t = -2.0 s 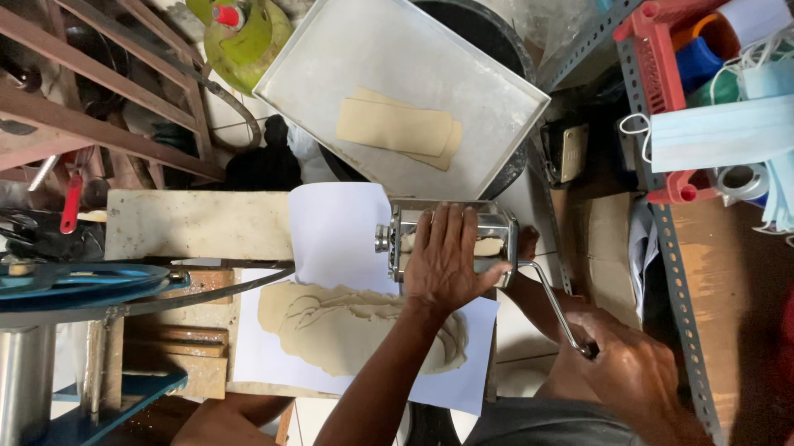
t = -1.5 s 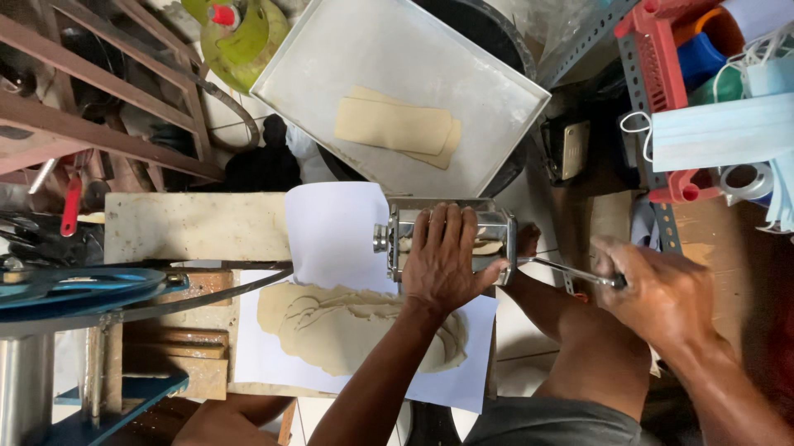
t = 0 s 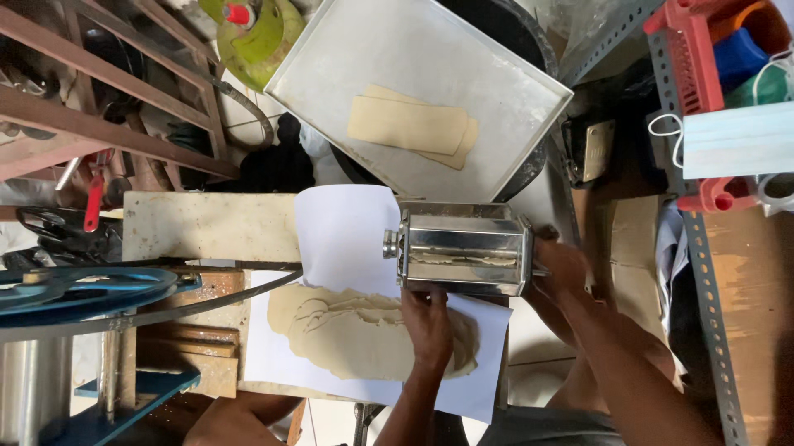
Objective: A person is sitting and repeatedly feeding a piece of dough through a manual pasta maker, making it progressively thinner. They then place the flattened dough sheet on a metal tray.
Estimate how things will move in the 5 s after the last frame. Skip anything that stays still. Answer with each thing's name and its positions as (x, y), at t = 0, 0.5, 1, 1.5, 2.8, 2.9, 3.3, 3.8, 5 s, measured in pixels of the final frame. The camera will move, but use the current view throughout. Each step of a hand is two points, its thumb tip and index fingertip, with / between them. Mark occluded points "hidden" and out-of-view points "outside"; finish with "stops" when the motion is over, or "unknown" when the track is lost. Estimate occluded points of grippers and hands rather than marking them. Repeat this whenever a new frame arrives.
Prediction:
beige dough sheet: (462, 260) (456, 290) (456, 299) (447, 345) (417, 424) (393, 431) (414, 443) (419, 438) outside
pasta maker crank handle: (540, 269) (547, 305) (572, 232) (556, 226) stops
left hand: (436, 288)/(436, 289) (454, 312)/(460, 287) (446, 315)/(451, 294) (434, 354)/(441, 328) (360, 396)/(400, 365) (362, 384)/(412, 381) (367, 389)/(419, 381) (366, 353)/(404, 346) (390, 445)/(421, 410)
right hand: (533, 266)/(536, 260) (536, 339)/(552, 326) (605, 191)/(606, 166) (481, 321)/(485, 302) outside outside (519, 409)/(472, 390) (460, 418)/(450, 403) (449, 445)/(443, 403)

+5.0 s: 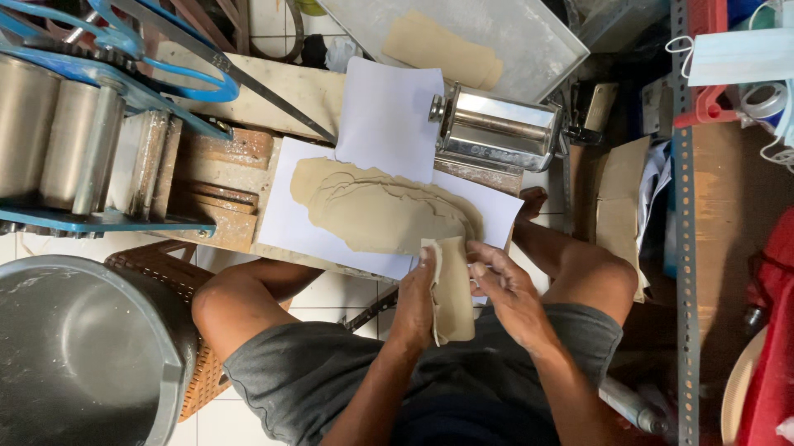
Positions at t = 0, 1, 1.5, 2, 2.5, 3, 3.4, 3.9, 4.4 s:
beige dough sheet: (449, 291) (471, 312) (490, 314) (535, 338) (436, 246) (424, 232) stops
left hand: (433, 244)/(446, 251) (456, 255)/(467, 275) (479, 276)/(482, 303) (496, 313)/(517, 280) (413, 238)/(416, 217) (394, 225)/(409, 202) (405, 227)/(419, 200) (405, 229)/(418, 203) (416, 235)/(430, 214)
right hand: (476, 264)/(469, 243) (484, 277)/(489, 273) (529, 306)/(515, 306) (585, 303)/(591, 278) (430, 222)/(429, 210) (434, 213)/(430, 206) (423, 216)/(419, 202) (413, 259)/(423, 260) (425, 264)/(422, 261)

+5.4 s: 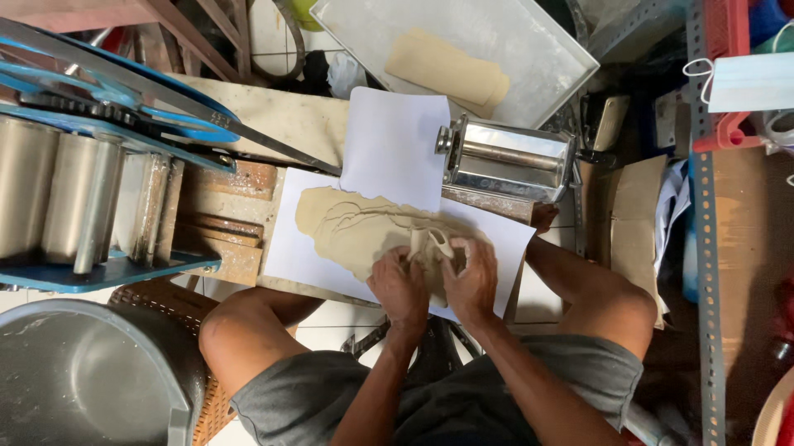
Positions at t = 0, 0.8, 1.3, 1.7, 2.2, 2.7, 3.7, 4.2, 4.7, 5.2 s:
beige dough sheet: (432, 258) (474, 289) (480, 290) (462, 290) (468, 296) (470, 302) (491, 288) (510, 218) (520, 213) (539, 144)
left hand: (418, 263)/(408, 252) (459, 283)/(463, 261) (475, 273)/(469, 260) (443, 255)/(439, 256) (470, 275)/(461, 262) (466, 271)/(466, 265) (493, 244)/(497, 247) (513, 216)/(508, 198) (497, 219)/(478, 196) (510, 146)/(515, 135)
right hand: (441, 258)/(450, 245) (494, 271)/(484, 259) (483, 272)/(492, 243) (471, 315)/(462, 302) (461, 332)/(467, 313) (455, 332)/(462, 315) (482, 295)/(473, 290) (516, 216)/(506, 222) (543, 224)/(545, 194) (551, 146)/(539, 137)

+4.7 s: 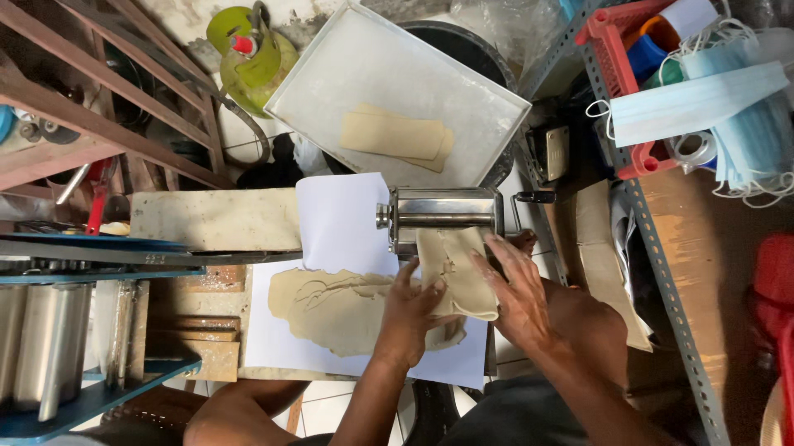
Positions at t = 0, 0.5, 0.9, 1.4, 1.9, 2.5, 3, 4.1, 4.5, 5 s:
beige dough sheet: (457, 273) (458, 207) (453, 200) (457, 221) (461, 220) (456, 220) (456, 219) (470, 206) (474, 203) (471, 215)
pasta maker crank handle: (522, 199) (522, 199) (522, 199) (522, 199) (522, 199) (522, 199) (522, 199) (517, 211) (512, 236) (517, 262)
left hand: (435, 283)/(420, 259) (434, 212)/(436, 202) (433, 204)/(441, 176) (443, 221)/(456, 201) (443, 222)/(456, 207) (445, 221)/(451, 208) (449, 226)/(464, 199) (453, 206)/(469, 189) (455, 209)/(471, 196) (451, 218)/(469, 205)
right hand: (480, 279)/(472, 253) (468, 208)/(457, 201) (466, 216)/(455, 195) (471, 227)/(457, 203) (470, 217)/(454, 202) (463, 224)/(455, 218) (460, 224)/(450, 207) (534, 199)/(511, 169) (513, 251)/(518, 212) (506, 283)/(522, 278)

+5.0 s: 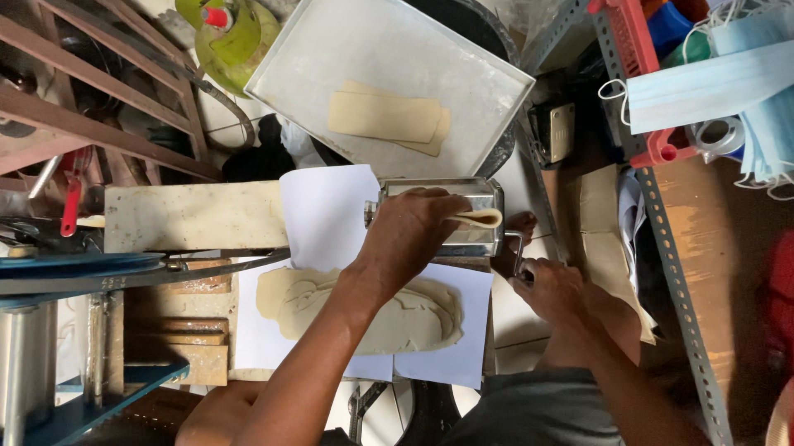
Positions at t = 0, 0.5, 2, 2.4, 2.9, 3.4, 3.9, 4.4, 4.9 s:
beige dough sheet: (471, 219) (445, 247) (450, 242) (450, 242) (450, 243) (458, 198) (460, 201) (444, 196) (446, 196)
pasta maker crank handle: (519, 251) (529, 273) (536, 183) (520, 200) (512, 242) (520, 259) (520, 263) (528, 272) (542, 257)
left hand: (449, 222)/(470, 208) (444, 273)/(458, 269) (457, 275)/(467, 264) (458, 273)/(469, 267) (453, 283)/(467, 258) (446, 180)/(459, 175) (488, 181)/(464, 165) (477, 162)/(437, 169) (478, 162)/(434, 165)
right hand: (507, 279)/(524, 272) (551, 324)/(546, 302) (566, 138)/(560, 147) (536, 167)/(526, 171) (521, 252)/(516, 244) (523, 284)/(526, 286) (516, 283)/(523, 291) (520, 299)/(548, 323) (576, 278)/(560, 276)

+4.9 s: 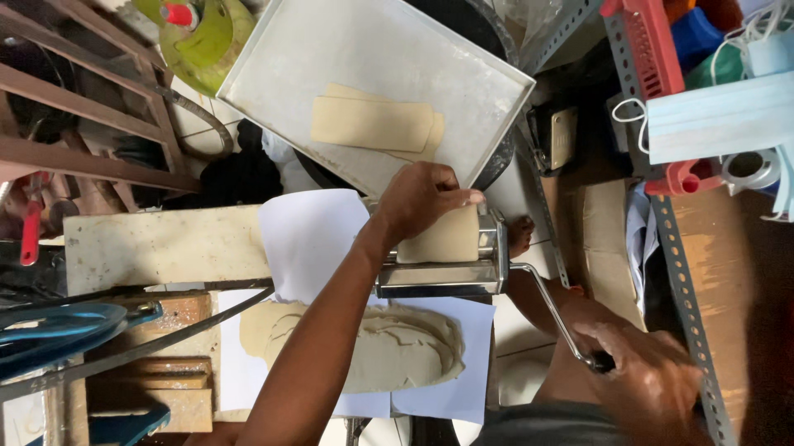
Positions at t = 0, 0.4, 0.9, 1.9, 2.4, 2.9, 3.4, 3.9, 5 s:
beige dough sheet: (444, 234) (446, 233) (449, 233) (454, 237) (454, 243) (457, 243) (456, 239) (463, 239) (465, 242)
pasta maker crank handle: (555, 312) (567, 288) (556, 230) (515, 236) (525, 284) (539, 308) (557, 300) (555, 234) (514, 233)
left hand: (480, 196)/(431, 200) (484, 197)/(445, 207) (480, 197)/(444, 205) (478, 212)/(455, 208) (476, 220)/(453, 215) (478, 225)/(451, 217) (478, 226)/(459, 214) (478, 229)/(461, 211) (466, 246)/(464, 227)
right hand: (593, 337)/(574, 332) (626, 292)/(602, 274) (602, 197)/(578, 177) (519, 223)/(518, 231) (517, 307)/(531, 309) (554, 356)/(548, 336) (570, 340)/(571, 310) (610, 177)/(580, 177) (517, 204)/(512, 204)

